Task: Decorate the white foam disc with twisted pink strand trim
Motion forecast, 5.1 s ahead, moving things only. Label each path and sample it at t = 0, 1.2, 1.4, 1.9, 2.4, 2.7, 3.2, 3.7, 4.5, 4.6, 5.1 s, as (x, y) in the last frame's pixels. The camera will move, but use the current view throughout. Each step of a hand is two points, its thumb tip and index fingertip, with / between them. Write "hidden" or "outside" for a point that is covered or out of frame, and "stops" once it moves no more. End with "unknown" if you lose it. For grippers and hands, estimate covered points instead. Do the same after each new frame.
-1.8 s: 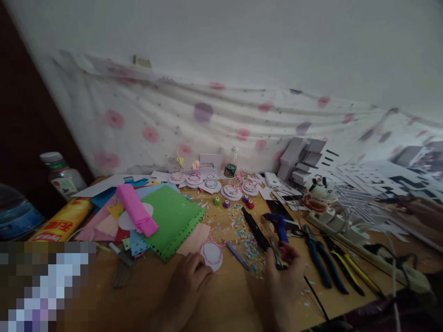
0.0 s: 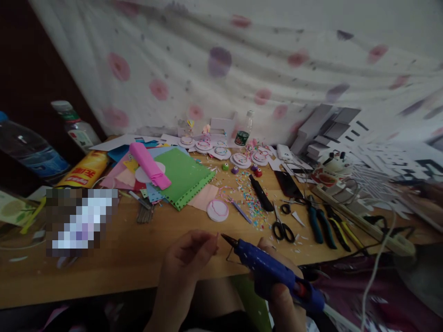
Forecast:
blue hot glue gun: hidden (270, 267) (276, 247) (286, 193) (290, 195) stops
purple tweezers: (241, 212) (241, 212) (241, 212) (241, 212) (241, 212) (276, 181) (275, 47) (232, 83) (230, 88) stops
thin pink strand: (217, 242) (216, 241) (211, 241) (206, 237) (204, 212) (203, 194) (213, 104) (219, 106) (223, 112) (223, 112) (219, 113)
left hand: (216, 237)/(214, 241) (215, 236)/(216, 240) (209, 235)/(207, 240) (205, 233)/(199, 234) unknown

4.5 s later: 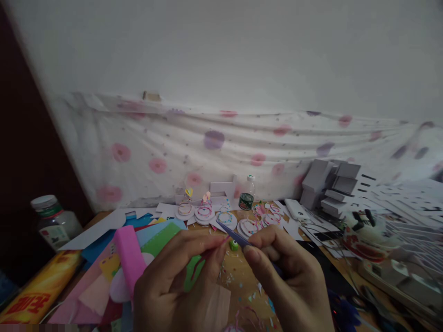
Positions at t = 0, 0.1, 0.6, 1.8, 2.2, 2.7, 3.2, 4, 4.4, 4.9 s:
purple tweezers: (238, 238) (239, 238) (238, 241) (232, 238) (237, 232) (240, 238) (243, 238) (232, 257) (234, 261) (231, 274)
thin pink strand: (228, 239) (228, 239) (222, 239) (221, 243) (213, 239) (212, 244) (211, 252) (219, 253) (212, 252) (204, 254)
left hand: (225, 244)/(227, 248) (225, 244)/(224, 247) (217, 238)/(220, 247) (208, 235)/(220, 252) (204, 242)/(196, 241) (195, 240)/(201, 270) (215, 257)/(198, 227) (209, 241)/(219, 264) (205, 241)/(220, 277) (191, 238)/(202, 281)
right hand: (243, 240)/(248, 260) (243, 240)/(248, 261) (243, 242)/(248, 263) (240, 239)/(247, 262) (246, 234)/(250, 257) (247, 235)/(253, 259) (250, 237)/(255, 266) (233, 255)/(239, 275) (228, 267)/(237, 278) (223, 286)/(228, 282)

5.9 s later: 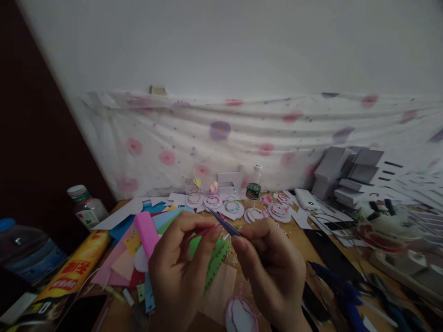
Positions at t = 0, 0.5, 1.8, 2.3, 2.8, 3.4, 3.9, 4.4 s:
purple tweezers: (232, 230) (228, 237) (231, 221) (225, 217) (228, 214) (227, 217) (224, 217) (221, 223)
thin pink strand: (220, 224) (213, 233) (203, 232) (206, 212) (210, 215) (205, 220) (216, 221) (212, 223)
left hand: (217, 225)/(215, 230) (203, 217)/(213, 250) (178, 222)/(193, 282) (161, 211)/(195, 200) (199, 218)/(205, 215) (188, 211)/(201, 252) (207, 221)/(208, 218) (199, 222)/(210, 228)
right hand: (231, 236)/(237, 249) (227, 246)/(234, 251) (237, 228)/(240, 246) (231, 223)/(234, 241) (235, 221)/(236, 235) (234, 223)/(237, 239) (232, 221)/(234, 239) (227, 227)/(232, 246)

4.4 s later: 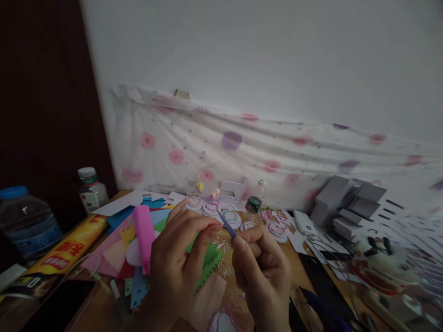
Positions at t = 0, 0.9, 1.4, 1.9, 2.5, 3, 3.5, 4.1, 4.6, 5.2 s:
purple tweezers: (230, 229) (237, 240) (246, 240) (262, 236) (280, 225) (276, 229) (276, 249) (271, 231) (267, 227) (255, 235)
thin pink strand: (222, 227) (219, 234) (226, 237) (230, 236) (230, 227) (231, 232) (226, 232) (222, 234) (226, 232) (215, 232)
left hand: (210, 223)/(220, 232) (221, 223)/(199, 262) (229, 235)/(198, 257) (232, 227)/(212, 264) (220, 227)/(214, 216) (210, 225)/(212, 259) unknown
right hand: (239, 233)/(236, 252) (234, 248)/(235, 248) (249, 241)/(247, 244) (238, 233)/(234, 234) (258, 217)/(254, 229) (256, 221)/(249, 231) (242, 230)/(241, 236) (251, 221)/(244, 228) (250, 221)/(243, 228) (231, 234)/(229, 239)

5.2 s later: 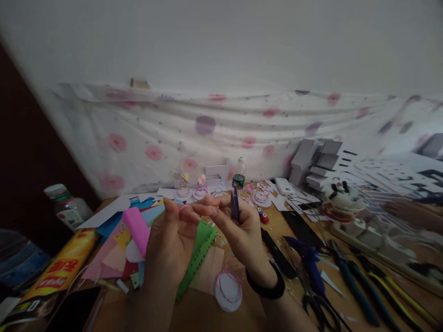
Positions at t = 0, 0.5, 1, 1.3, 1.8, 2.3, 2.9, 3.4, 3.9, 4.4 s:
purple tweezers: (235, 205) (245, 234) (248, 254) (252, 259) stops
thin pink strand: (190, 208) (124, 225) (195, 297) outside outside outside (232, 318) (226, 314) stops
left hand: (169, 198)/(193, 222) (97, 186)/(105, 230) unknown
right hand: (207, 207)/(207, 212) (240, 236)/(245, 244) (251, 255)/(253, 256) outside outside outside (241, 321)/(239, 327) (238, 317)/(235, 326) (235, 315)/(233, 322) (239, 310)/(237, 314)

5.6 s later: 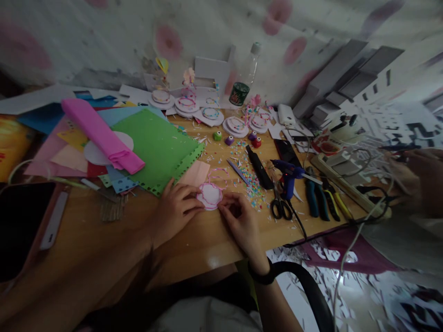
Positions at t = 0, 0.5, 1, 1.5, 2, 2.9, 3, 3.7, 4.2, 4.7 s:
blue hot glue gun: (289, 172) (289, 172) (289, 172) (289, 172) (289, 172) (245, 234) (237, 226) (227, 220) (229, 218) (234, 222)
left hand: (202, 205)/(203, 207) (203, 207)/(204, 208) (205, 206)/(208, 208) (206, 207)/(208, 207) (199, 210)/(197, 211) (204, 210)/(200, 182) (204, 211)/(202, 185) (202, 207)/(207, 185) stops
right hand: (220, 204)/(222, 197) (220, 203)/(224, 194) (219, 203)/(223, 195) (238, 208)/(238, 204) (281, 183)/(293, 186) (238, 244)/(238, 250) (230, 232)/(228, 238) (216, 223)/(220, 229) (217, 221)/(219, 221) (221, 224)/(222, 223)

